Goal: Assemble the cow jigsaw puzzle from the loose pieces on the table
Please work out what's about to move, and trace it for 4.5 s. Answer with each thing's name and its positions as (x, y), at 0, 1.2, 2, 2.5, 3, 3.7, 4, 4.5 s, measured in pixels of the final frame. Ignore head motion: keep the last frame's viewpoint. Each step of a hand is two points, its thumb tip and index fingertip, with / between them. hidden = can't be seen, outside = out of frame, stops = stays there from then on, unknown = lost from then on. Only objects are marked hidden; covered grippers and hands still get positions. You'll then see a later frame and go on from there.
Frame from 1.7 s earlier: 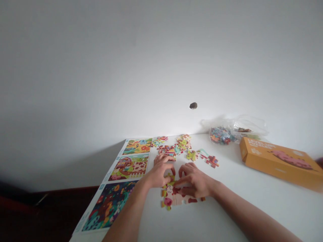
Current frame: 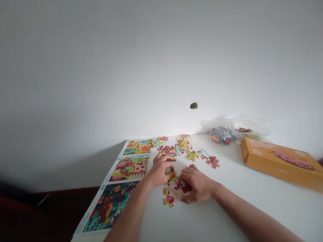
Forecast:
left hand: (173, 174)/(173, 172) (174, 185)/(178, 172) (171, 169)/(171, 169) (170, 168)/(170, 169) (172, 171)/(171, 169) (172, 169)/(171, 170) (171, 171)/(171, 170) (172, 182)/(176, 170)
right hand: (184, 203)/(181, 187) (186, 189)/(182, 181) (182, 191)/(174, 186) (183, 190)/(175, 186) (179, 181)/(179, 183) (178, 183)/(177, 184) stops

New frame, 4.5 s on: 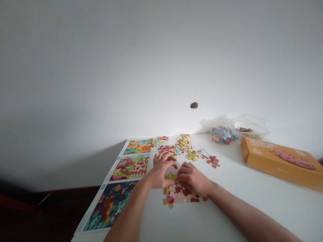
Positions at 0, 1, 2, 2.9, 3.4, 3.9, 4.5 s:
green puzzle piece with dark spots: (193, 155) (193, 155) (192, 155) (191, 157) (183, 160) (181, 163) (180, 165)
left hand: (172, 181)/(176, 170) (170, 182)/(176, 170) (176, 188)/(178, 177) (175, 176)/(174, 174) (178, 171)/(179, 158) (174, 163)/(179, 159) (173, 162)/(178, 160)
right hand: (178, 183)/(176, 183) (179, 187)/(173, 186) (197, 157)/(193, 154) (192, 161)/(191, 154) (185, 168)/(184, 156) (187, 164)/(181, 157) (187, 163)/(182, 161)

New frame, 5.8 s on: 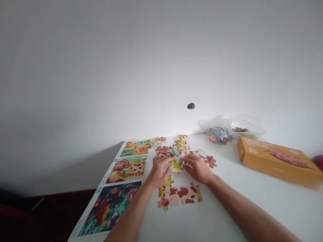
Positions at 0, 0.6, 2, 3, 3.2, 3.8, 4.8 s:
green puzzle piece with dark spots: (177, 165) (177, 166) (177, 179) (177, 180) stops
left hand: (172, 166)/(176, 159) (174, 170)/(177, 159) (164, 177)/(177, 165) (165, 178)/(177, 166) (165, 178)/(177, 166) (172, 176)/(173, 174) (171, 178)/(172, 176)
right hand: (184, 165)/(179, 159) (185, 166)/(180, 161) (185, 178)/(179, 173) (186, 179)/(179, 174) (187, 179)/(180, 175) (185, 187)/(178, 177) (183, 189)/(176, 182)

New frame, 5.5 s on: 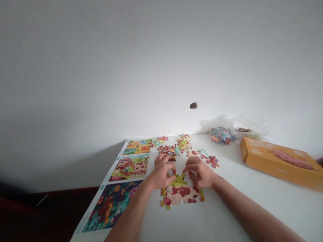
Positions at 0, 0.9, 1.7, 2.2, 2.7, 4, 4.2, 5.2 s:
pink and brown puzzle piece: (192, 154) (192, 154) (188, 158) (187, 158) (187, 159) (187, 159) (187, 158) (184, 155)
teal and white puzzle piece: (203, 154) (203, 154) hidden hidden (201, 154) (192, 155) (193, 154) (180, 150)
left hand: (174, 177)/(174, 175) (176, 179)/(177, 174) (176, 174)/(178, 166) (165, 162)/(167, 155) (163, 161)/(164, 157) (161, 160)/(167, 150) (161, 159)/(166, 148) (167, 160)/(169, 156)
right hand: (192, 176)/(183, 175) (192, 183)/(181, 185) (195, 162)/(190, 159) (190, 162)/(189, 161) (199, 158)/(202, 152) (204, 163)/(210, 161) (200, 159)/(199, 155) (190, 160)/(185, 157)

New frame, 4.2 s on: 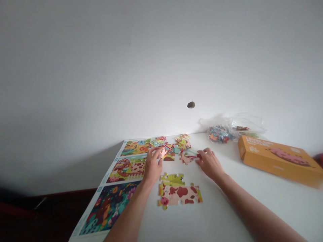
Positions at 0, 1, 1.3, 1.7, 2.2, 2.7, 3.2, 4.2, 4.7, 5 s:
pink and brown puzzle piece: (185, 158) (182, 155) (179, 155) hidden hidden hidden hidden hidden hidden hidden
teal and white puzzle piece: (191, 153) (178, 150) stops
pink cow-leg puzzle piece: (163, 153) (167, 158) (177, 169) (181, 161) (180, 162) (180, 162) (180, 162) (181, 163) (181, 163) (179, 166)
left hand: (159, 159)/(164, 148) (165, 160)/(167, 156) (175, 167)/(177, 172) (176, 165)/(177, 153) (173, 160)/(175, 159) (174, 163)/(176, 159) (174, 163)/(175, 160) (174, 164)/(176, 161) stops
right hand: (198, 159)/(198, 154) (188, 159)/(183, 157) (183, 168)/(178, 156) (186, 158)/(187, 159) (184, 161)/(186, 166) (185, 160)/(186, 166) (187, 158)/(188, 168) (187, 157)/(190, 167) (187, 157)/(191, 168) (186, 160)/(186, 159)

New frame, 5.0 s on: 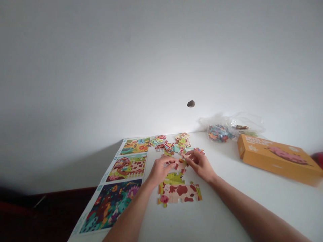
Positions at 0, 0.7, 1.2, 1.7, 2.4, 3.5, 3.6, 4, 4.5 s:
partly assembled cow puzzle section: (179, 193) (179, 193) (179, 193) (179, 193) (176, 188) (176, 185) stops
green puzzle piece: (167, 179) (167, 179) (167, 179) (167, 179) (166, 174) (160, 172) stops
pink cow-leg puzzle piece: (179, 165) (182, 162) (182, 162) (181, 162) (188, 172) (189, 199) (189, 199) (190, 202) (190, 203)
left hand: (175, 164)/(178, 161) (176, 162)/(178, 158) (174, 161)/(177, 158) (175, 162)/(177, 158) (174, 186)/(180, 172) (183, 198)/(182, 186) stops
right hand: (186, 158)/(186, 158) (188, 158)/(187, 153) (186, 160)/(186, 155) (186, 161)/(185, 159) (191, 169)/(192, 167) (196, 200)/(189, 191) (196, 200)/(189, 191) (196, 204)/(187, 195) (196, 202)/(187, 192)

